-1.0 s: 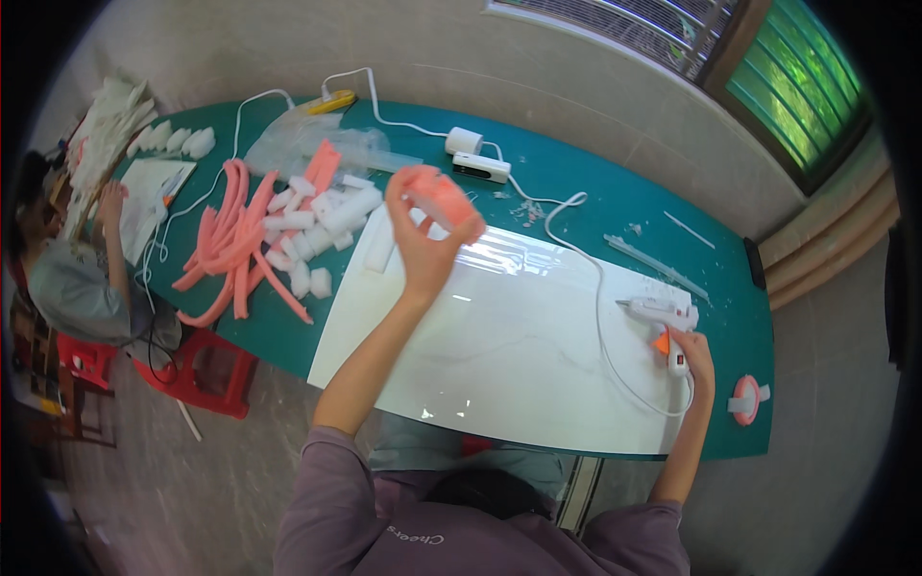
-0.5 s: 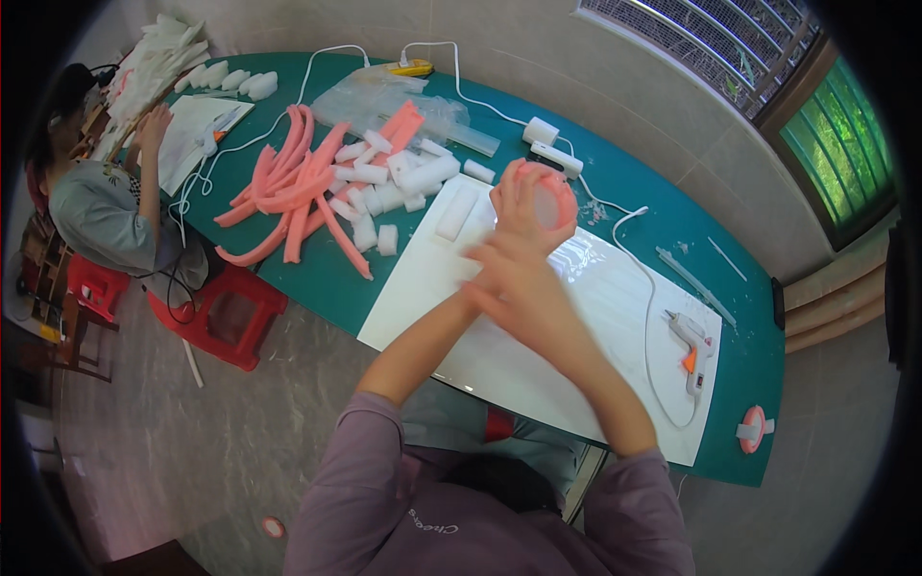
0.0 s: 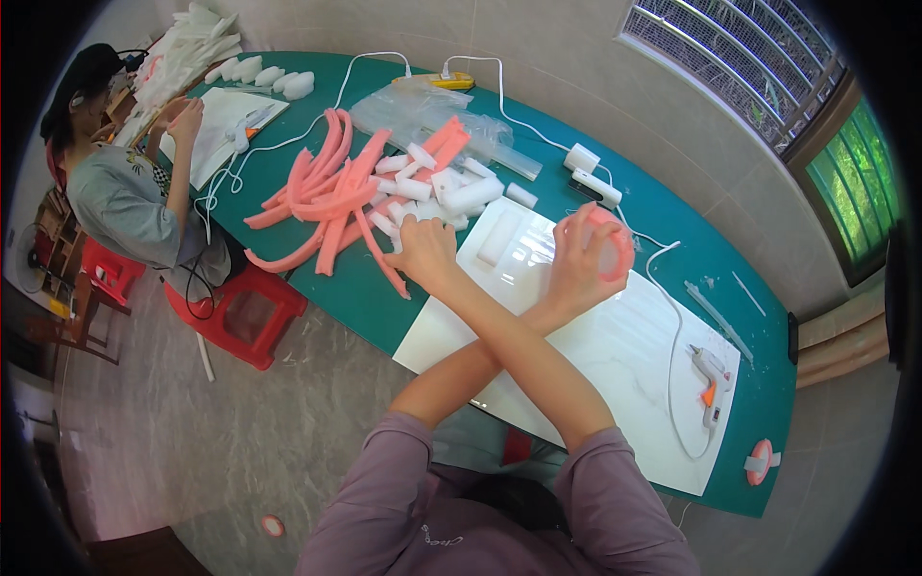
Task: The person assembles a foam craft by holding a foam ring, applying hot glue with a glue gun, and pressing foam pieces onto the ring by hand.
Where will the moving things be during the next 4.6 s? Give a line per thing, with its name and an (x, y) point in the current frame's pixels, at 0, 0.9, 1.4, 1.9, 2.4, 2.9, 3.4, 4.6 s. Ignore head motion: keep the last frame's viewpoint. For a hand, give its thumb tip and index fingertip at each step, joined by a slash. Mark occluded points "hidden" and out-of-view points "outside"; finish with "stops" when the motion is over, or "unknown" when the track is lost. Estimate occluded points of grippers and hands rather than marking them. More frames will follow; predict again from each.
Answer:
pink foam ring with white center: (596, 245) (600, 252) (608, 256) (608, 264) (609, 263) (616, 265) (605, 328) (553, 414)
chunky white foam block: (421, 241) (410, 209) (431, 197) (429, 208) (428, 257) stops
short white foam cylinder: (521, 194) (521, 194) (521, 194) (521, 194) (514, 191) (526, 165) (680, 382) (614, 411)
left hand: (616, 273)/(614, 227) (617, 281)/(625, 246) (626, 279)/(630, 251) (621, 292)/(633, 269) (625, 294)/(640, 267) (620, 295)/(618, 253) (598, 356)/(628, 315) (556, 440)/(574, 394)
right hand: (389, 255)/(407, 232) (410, 234)/(417, 194) (423, 221)/(438, 180) (424, 238)/(438, 198) (516, 201)/(528, 170) (528, 187)/(542, 175) (672, 389)/(698, 377) (600, 420)/(599, 409)

